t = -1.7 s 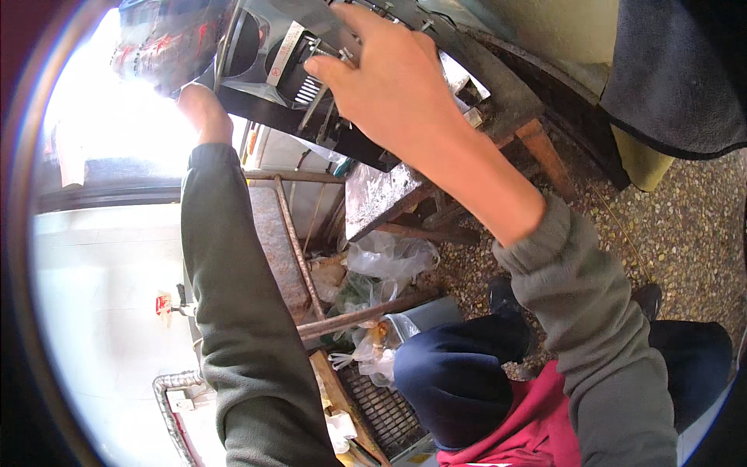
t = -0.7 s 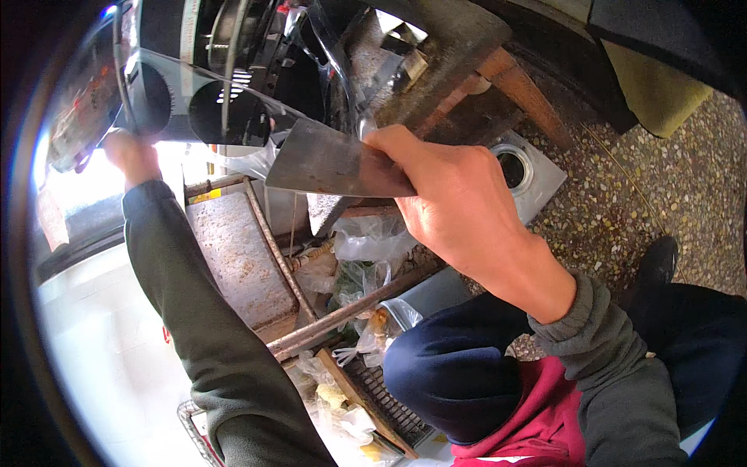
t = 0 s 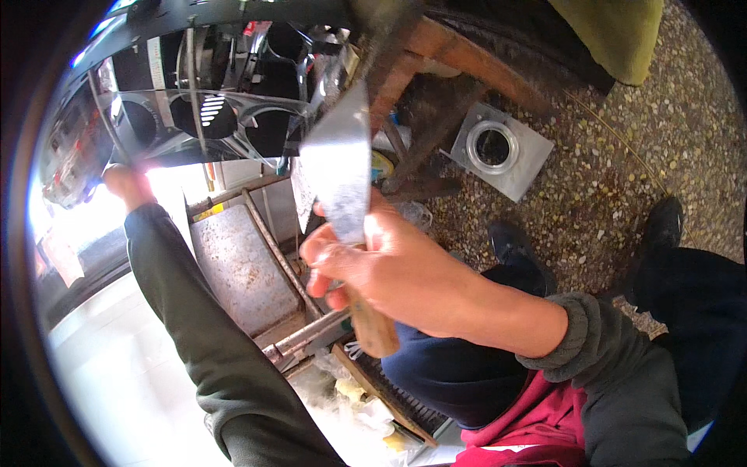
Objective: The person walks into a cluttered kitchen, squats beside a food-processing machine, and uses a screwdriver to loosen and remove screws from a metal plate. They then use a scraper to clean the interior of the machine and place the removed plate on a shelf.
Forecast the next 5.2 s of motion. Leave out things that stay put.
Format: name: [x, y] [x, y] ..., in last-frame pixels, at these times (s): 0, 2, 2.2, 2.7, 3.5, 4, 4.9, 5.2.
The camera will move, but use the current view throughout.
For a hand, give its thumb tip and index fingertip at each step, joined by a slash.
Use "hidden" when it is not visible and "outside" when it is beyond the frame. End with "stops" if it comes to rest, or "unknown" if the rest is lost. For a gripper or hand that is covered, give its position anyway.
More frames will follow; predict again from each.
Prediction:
metal scraper with wooden handle: [349, 222] [271, 74] [283, 148] [291, 100] [267, 86] [239, 74] [242, 63] [249, 68]
left hand: [130, 158]/[126, 171] [122, 166]/[121, 176] [122, 166]/[122, 176] [123, 169]/[123, 180] [123, 166]/[122, 178] [115, 165]/[118, 162] [107, 155]/[112, 148] [107, 158]/[112, 151]
right hand: [289, 228]/[299, 227] [330, 122]/[312, 81] [327, 180]/[323, 160] [373, 167]/[344, 109] [274, 111]/[286, 130] [243, 103]/[250, 112] [245, 95]/[250, 96] [249, 94]/[255, 101]

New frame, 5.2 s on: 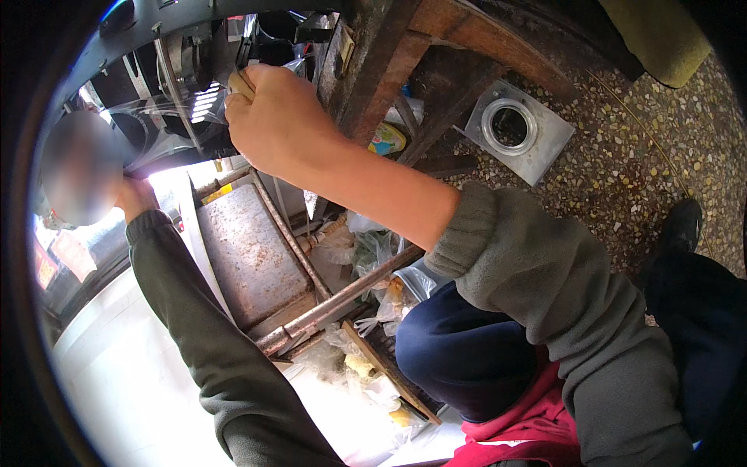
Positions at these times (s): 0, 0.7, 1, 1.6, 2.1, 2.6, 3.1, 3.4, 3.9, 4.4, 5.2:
metal scraper with wooden handle: [231, 74] [231, 80] [230, 79] [234, 68] [237, 62] [238, 75] [238, 77] [234, 79] [226, 93] [226, 95] [240, 73]
right hand: [234, 102]/[243, 106] [233, 115]/[243, 121] [232, 116]/[242, 118] [233, 91]/[239, 100] [232, 88]/[234, 101] [238, 106]/[241, 118] [240, 107]/[242, 116] [235, 112]/[241, 120] [231, 125]/[242, 125] [231, 127]/[242, 127] [236, 101]/[247, 104]

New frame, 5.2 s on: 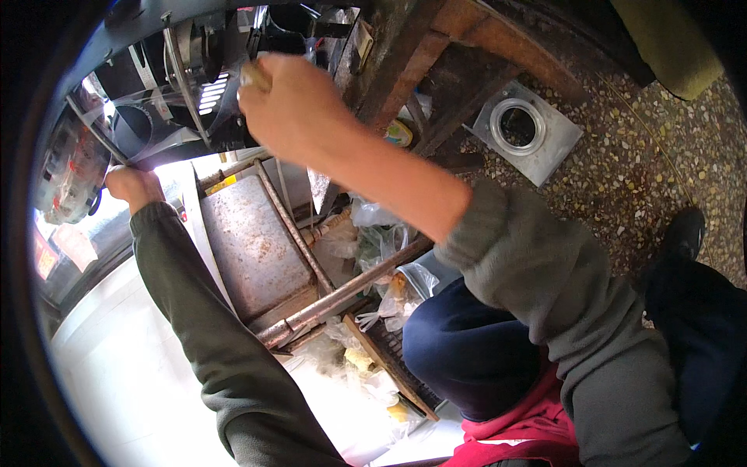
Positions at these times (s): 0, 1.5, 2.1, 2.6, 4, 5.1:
metal scraper with wooden handle: [249, 63] [245, 71] [258, 75] [261, 74] [235, 71] [234, 88]
right hand: [244, 91]/[255, 95] [237, 99]/[237, 115] [256, 85]/[245, 103] [258, 87]/[251, 106] [231, 103]/[237, 90] [227, 120]/[240, 86]

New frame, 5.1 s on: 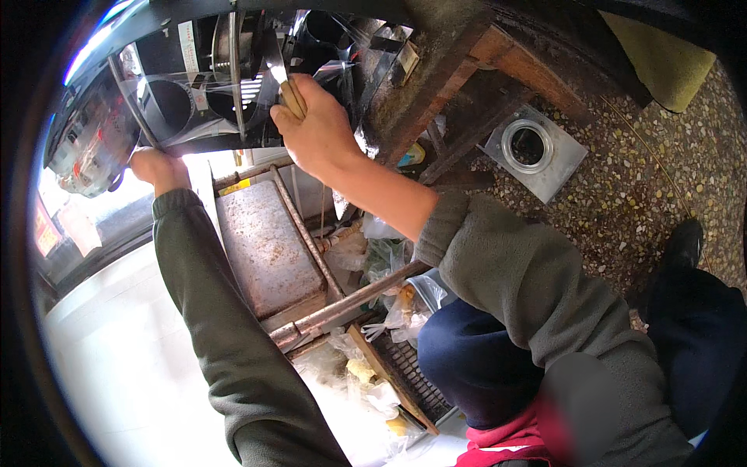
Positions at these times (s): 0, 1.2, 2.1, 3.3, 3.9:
metal scraper with wooden handle: [284, 78] [293, 49] [308, 48] [292, 48] [290, 57]
left hand: [145, 148]/[152, 143] [157, 145]/[153, 152] [159, 141]/[155, 153] [139, 143]/[148, 142] [157, 146]/[152, 153]
right hand: [275, 106]/[289, 77] [283, 85]/[293, 72] [290, 73]/[289, 76] [279, 62]/[267, 75] [277, 71]/[266, 90]

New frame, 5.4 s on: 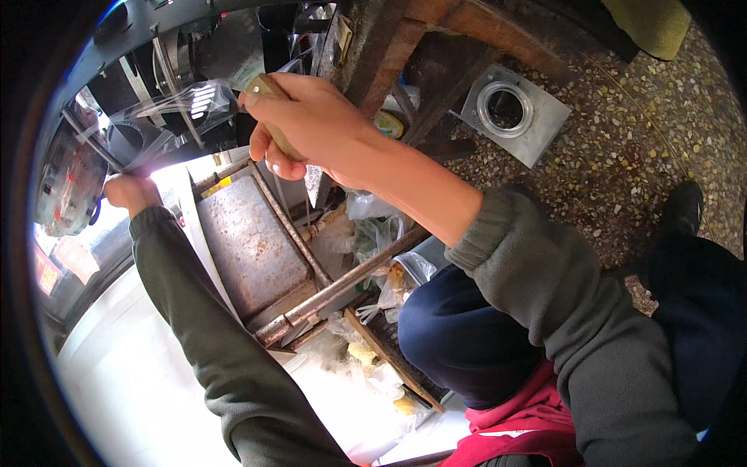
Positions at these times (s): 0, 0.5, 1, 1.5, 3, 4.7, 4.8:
metal scraper with wooden handle: [246, 81] [248, 67] [296, 122] [317, 254] [563, 224] hidden hidden
left hand: [129, 171]/[130, 181] [126, 165]/[128, 170] [117, 160]/[114, 151] [112, 159]/[113, 155] [158, 249]/[151, 248] [534, 269]/[514, 251] [648, 442]/[645, 404]
right hand: [250, 101]/[253, 121] [247, 93]/[253, 103] [304, 178]/[309, 150] [360, 275]/[345, 245] [564, 233]/[568, 239] unknown

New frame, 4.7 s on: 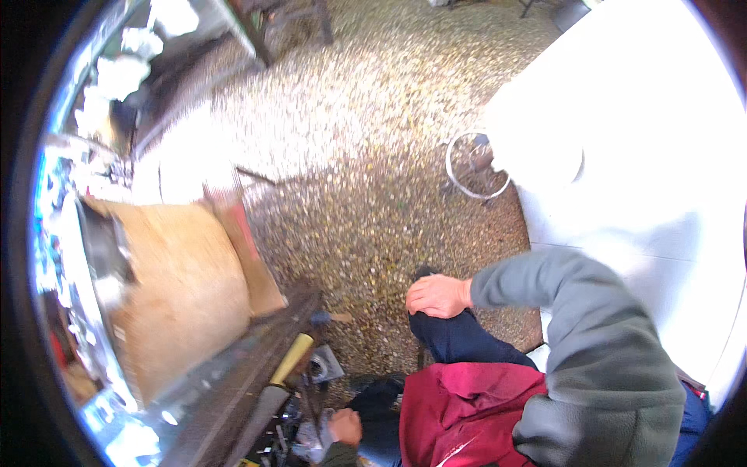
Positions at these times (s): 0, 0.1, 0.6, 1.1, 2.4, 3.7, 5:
left hand: [361, 416]/[355, 418] [385, 410]/[380, 409] unknown
right hand: [427, 311]/[418, 308] [431, 299]/[422, 291] unknown

